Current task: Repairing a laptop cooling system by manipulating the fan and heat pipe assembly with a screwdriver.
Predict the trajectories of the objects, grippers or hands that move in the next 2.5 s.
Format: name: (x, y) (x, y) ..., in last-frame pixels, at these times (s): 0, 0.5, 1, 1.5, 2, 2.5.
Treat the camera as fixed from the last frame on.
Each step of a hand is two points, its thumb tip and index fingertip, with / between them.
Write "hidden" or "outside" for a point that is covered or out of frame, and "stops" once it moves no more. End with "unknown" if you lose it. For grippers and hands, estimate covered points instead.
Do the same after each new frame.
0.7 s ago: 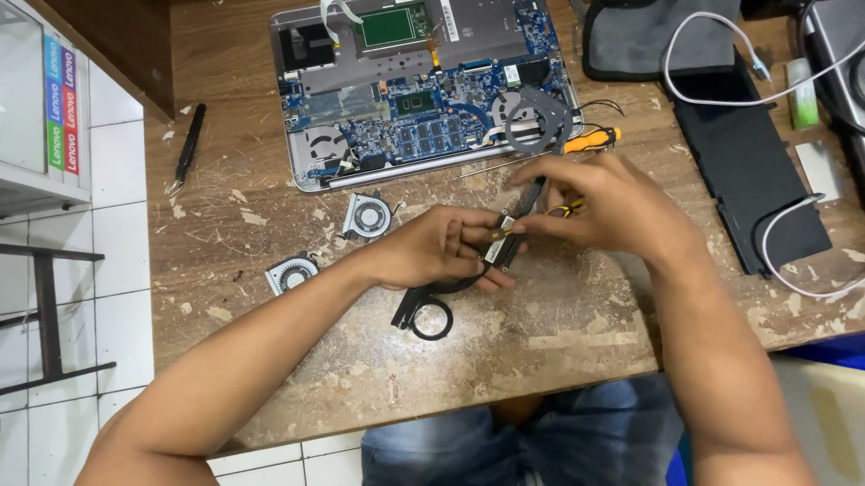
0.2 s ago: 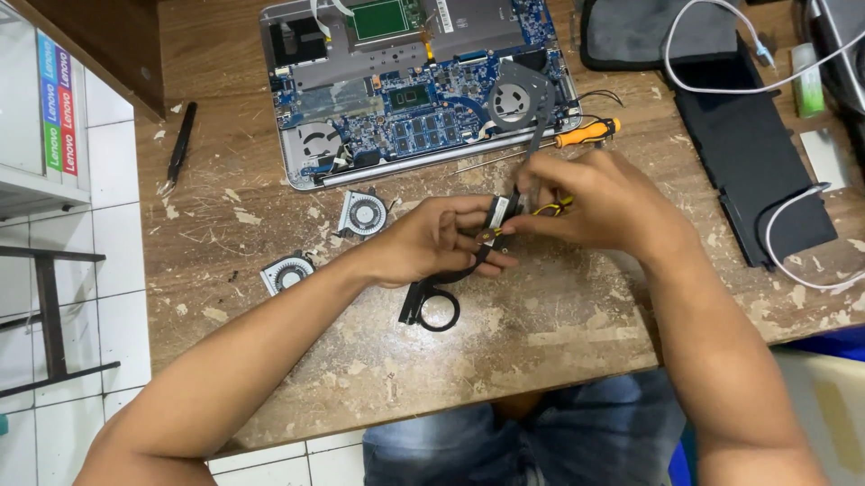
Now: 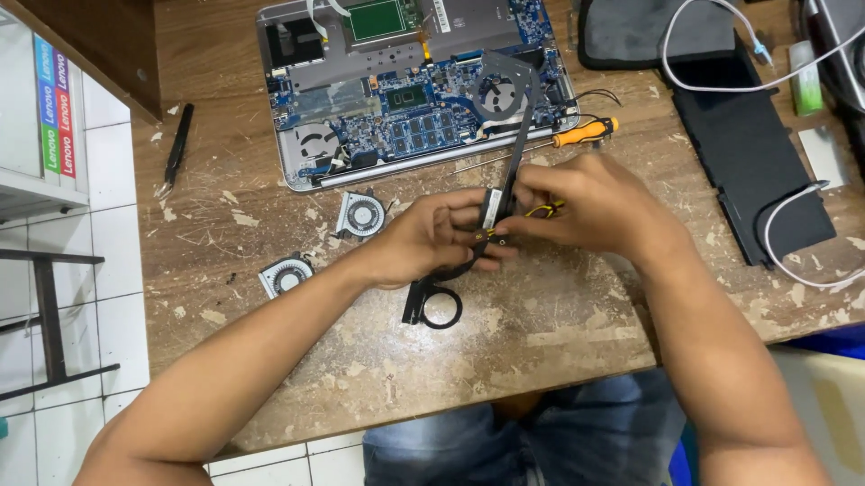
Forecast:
black heat pipe assembly: (497, 211) (479, 197) (453, 182) (463, 184) (456, 181) (436, 175)
small yellow and black screwdriver: (537, 212) (539, 207) (513, 213) (516, 204) (507, 216) (504, 205)
left hand: (475, 257)/(514, 199) (474, 206)/(480, 185) (450, 187)/(454, 154) (462, 194)/(475, 148) (454, 185)/(469, 150) (436, 173)/(439, 135)
right hand: (510, 233)/(529, 209) (516, 222)/(539, 203) (475, 230)/(496, 216) (486, 222)/(510, 208) (467, 234)/(488, 216) (486, 215)/(492, 210)

